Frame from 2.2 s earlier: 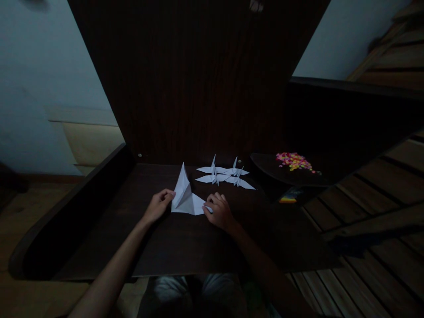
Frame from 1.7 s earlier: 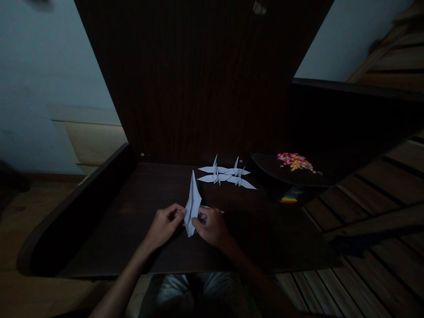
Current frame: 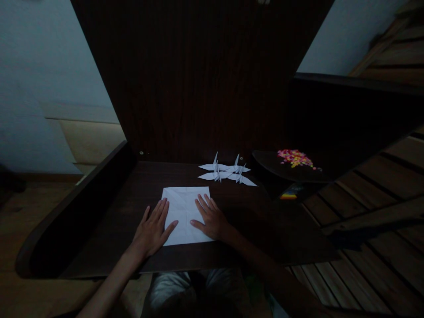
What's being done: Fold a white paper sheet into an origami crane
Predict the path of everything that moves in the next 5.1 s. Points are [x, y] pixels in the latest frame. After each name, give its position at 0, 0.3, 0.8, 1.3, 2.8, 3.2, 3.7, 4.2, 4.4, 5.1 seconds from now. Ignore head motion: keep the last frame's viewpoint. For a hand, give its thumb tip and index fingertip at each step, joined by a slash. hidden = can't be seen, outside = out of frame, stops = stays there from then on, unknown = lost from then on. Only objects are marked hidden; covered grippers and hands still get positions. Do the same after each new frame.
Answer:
white origami paper sheet: [185, 214] [186, 214] [186, 214] [182, 209] [184, 215] [185, 217] [177, 207] [184, 189] [185, 183] [184, 190]
left hand: [174, 224]/[171, 203] [170, 223]/[166, 203] [165, 221]/[159, 204] [158, 197]/[146, 184] [154, 206]/[168, 189] [162, 201]/[169, 186] [159, 187]/[160, 177] [154, 184]/[153, 175] [151, 184]/[147, 175] [157, 188]/[154, 177]
right hand: [192, 224]/[196, 201] [193, 222]/[199, 199] [198, 217]/[204, 193] [196, 212]/[196, 194] [200, 204]/[194, 201] [200, 204]/[194, 201] [204, 201]/[204, 187] [211, 193]/[210, 199] [215, 194]/[213, 194] [214, 196]/[213, 187]

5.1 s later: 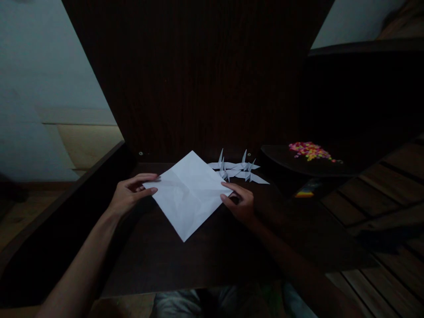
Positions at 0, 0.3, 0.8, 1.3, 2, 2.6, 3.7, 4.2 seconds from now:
white origami paper sheet: [188, 192] [191, 190] [191, 194] [192, 200] [195, 196] [195, 201] [194, 211] [194, 210]
left hand: [157, 190]/[154, 178] [164, 189]/[156, 172] [181, 197]/[176, 192] [183, 201]/[178, 200] [184, 204]/[181, 197] [181, 217]/[187, 217] [186, 219]/[184, 188] [187, 220]/[191, 196]
right hand: [223, 196]/[222, 186] [219, 195]/[221, 180] [214, 198]/[222, 178] [211, 200]/[214, 198] [213, 197]/[218, 200] [206, 210]/[208, 210] [203, 228]/[202, 207] [203, 224]/[201, 195]

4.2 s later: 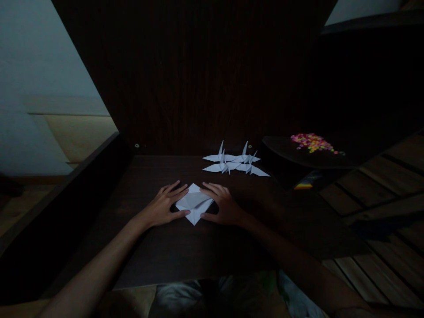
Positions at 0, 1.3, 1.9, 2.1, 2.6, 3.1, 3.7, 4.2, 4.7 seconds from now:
left hand: [187, 213]/[191, 189] [188, 217]/[193, 190] [189, 223]/[191, 190] [190, 226]/[193, 189] [182, 204]/[181, 180] [182, 198]/[184, 183] [185, 201]/[190, 195] [187, 206]/[193, 205] [194, 214]/[198, 209]
right hand: [203, 217]/[200, 189] [195, 229]/[195, 198] [200, 237]/[189, 223] [202, 214]/[196, 209] [206, 207]/[205, 207] [202, 216]/[196, 198] [202, 217]/[199, 192] [204, 211]/[196, 198] [204, 205]/[199, 199]

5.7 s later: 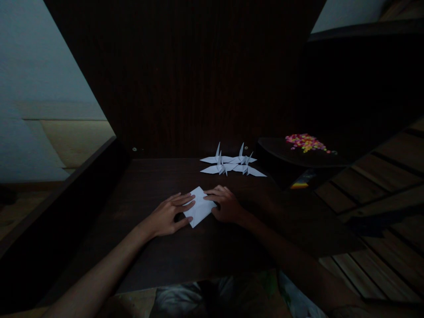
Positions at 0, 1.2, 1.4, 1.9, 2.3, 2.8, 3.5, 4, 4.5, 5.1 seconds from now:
right hand: [214, 208]/[203, 200] [202, 205]/[201, 202] [202, 207]/[199, 203] [199, 221]/[197, 202] [201, 224]/[197, 201] [202, 219]/[196, 203] stops

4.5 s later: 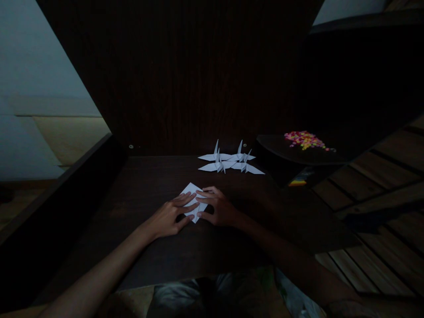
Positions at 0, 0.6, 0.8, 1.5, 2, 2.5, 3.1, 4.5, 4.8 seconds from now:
white origami paper sheet: [193, 202] [193, 202] [193, 202] [188, 203] [178, 205] stops
left hand: [191, 219]/[201, 204] [192, 219]/[201, 207] [192, 219]/[201, 207] [190, 218]/[194, 205] [192, 214]/[198, 209] [193, 213]/[197, 213] stops
right hand: [198, 217]/[193, 200] [198, 218]/[194, 202] [196, 220]/[193, 203] [202, 216]/[194, 199] [196, 218]/[194, 214] [198, 219]/[195, 216] [199, 214]/[198, 213] stops

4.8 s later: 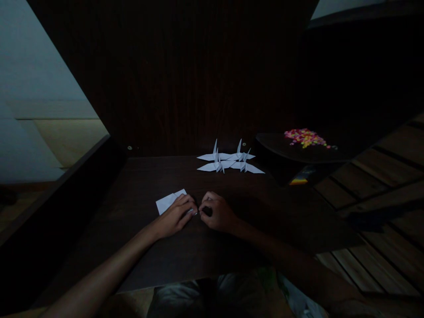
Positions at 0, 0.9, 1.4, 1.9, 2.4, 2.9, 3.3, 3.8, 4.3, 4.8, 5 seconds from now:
left hand: [194, 213]/[197, 215] [193, 211]/[196, 213] [193, 211]/[196, 214] [193, 210]/[194, 214] [193, 211]/[194, 214] [191, 213]/[193, 215] [190, 212]/[193, 214] [191, 212]/[195, 215] [190, 212]/[194, 214] [185, 208]/[191, 209] [186, 209]/[190, 211]
right hand: [202, 213]/[200, 213] [199, 214]/[198, 215] [198, 216]/[198, 218] [198, 218]/[200, 219] [196, 222]/[200, 221] [197, 220]/[200, 221] [197, 220]/[200, 221] [196, 213]/[197, 214] [193, 227]/[196, 221] [195, 227]/[190, 217] [194, 228]/[189, 219]

